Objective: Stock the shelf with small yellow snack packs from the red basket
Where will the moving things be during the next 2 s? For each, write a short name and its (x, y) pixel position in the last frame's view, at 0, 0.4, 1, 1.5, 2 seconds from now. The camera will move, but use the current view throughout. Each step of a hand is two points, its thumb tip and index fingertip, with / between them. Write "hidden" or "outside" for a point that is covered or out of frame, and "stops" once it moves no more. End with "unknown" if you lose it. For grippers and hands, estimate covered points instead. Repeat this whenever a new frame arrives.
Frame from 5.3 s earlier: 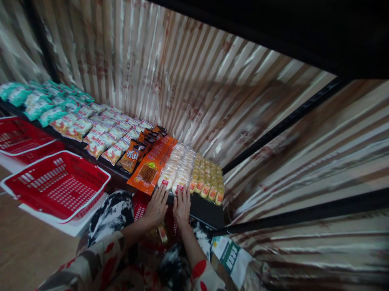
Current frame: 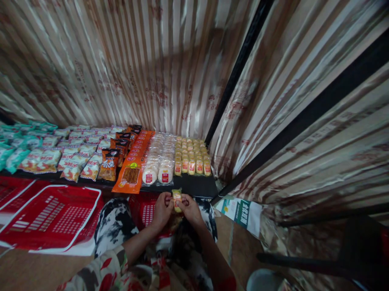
small yellow snack pack: (177, 200) (181, 188) (181, 178) (180, 173) (180, 173)
left hand: (172, 201)/(172, 198) (179, 194)/(181, 188) (181, 185)/(183, 177) (184, 181)/(184, 172) (183, 184)/(186, 173)
right hand: (177, 202)/(177, 198) (185, 188)/(185, 186) (187, 176)/(187, 174) (188, 172)/(189, 169) (189, 172)/(188, 171)

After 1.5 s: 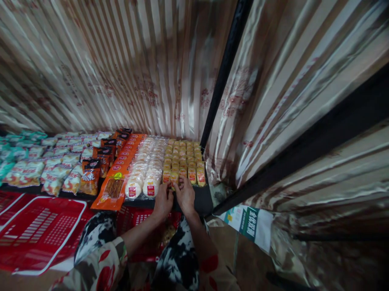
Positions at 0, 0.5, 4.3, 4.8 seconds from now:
left hand: (171, 193)/(172, 183) (170, 197)/(174, 184) (149, 228)/(152, 229) (146, 225)/(146, 224)

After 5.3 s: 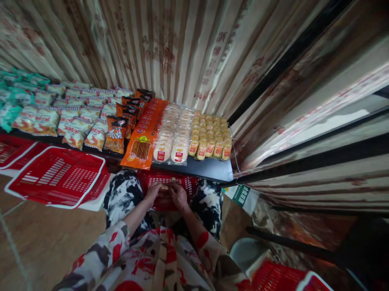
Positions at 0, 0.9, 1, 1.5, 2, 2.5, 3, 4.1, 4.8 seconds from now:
small yellow snack pack: (164, 188) (172, 186) (172, 184) (180, 183) (191, 178) (199, 175) (199, 173) (212, 161) (210, 154)
left hand: (162, 186)/(163, 186) (171, 182)/(170, 182) (173, 183)/(171, 182) (182, 182)/(180, 180) (194, 176)/(188, 176) (204, 173)/(200, 175) (204, 170)/(200, 172) (204, 175)/(208, 165) (203, 170)/(207, 161)
right hand: (171, 189)/(168, 187) (173, 190)/(172, 185) (174, 189)/(173, 184) (184, 186)/(181, 182) (197, 182)/(195, 179) (206, 181)/(202, 173) (205, 179)/(203, 172) (217, 166)/(218, 160) (216, 159)/(215, 154)

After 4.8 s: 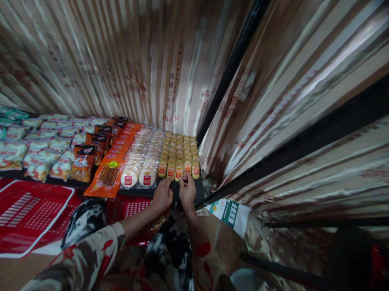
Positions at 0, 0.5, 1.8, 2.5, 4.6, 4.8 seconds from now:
left hand: (169, 191)/(174, 180) (169, 192)/(176, 182) (166, 212)/(174, 198) unknown
right hand: (182, 178)/(183, 173) (181, 178)/(181, 178) (179, 187)/(178, 184) (141, 228)/(139, 228) unknown

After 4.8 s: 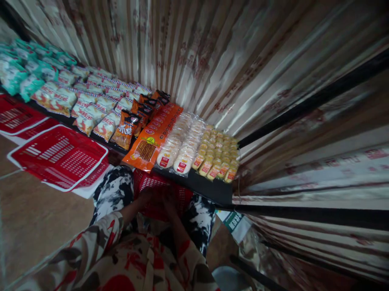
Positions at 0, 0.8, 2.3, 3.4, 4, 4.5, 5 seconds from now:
small yellow snack pack: hidden (162, 198) (175, 198) (215, 195) (227, 187) (226, 180) (225, 179)
left hand: (157, 189)/(157, 192) (157, 193)/(162, 190) (171, 194)/(171, 191) (210, 196)/(212, 195) (218, 195)/(226, 195) (224, 190)/(229, 190) (225, 192)/(230, 192)
right hand: (162, 195)/(162, 192) (165, 198)/(164, 199) (176, 201)/(176, 195) (216, 201)/(217, 193) (226, 194)/(227, 186) (227, 187)/(228, 180) (226, 186)/(226, 180)

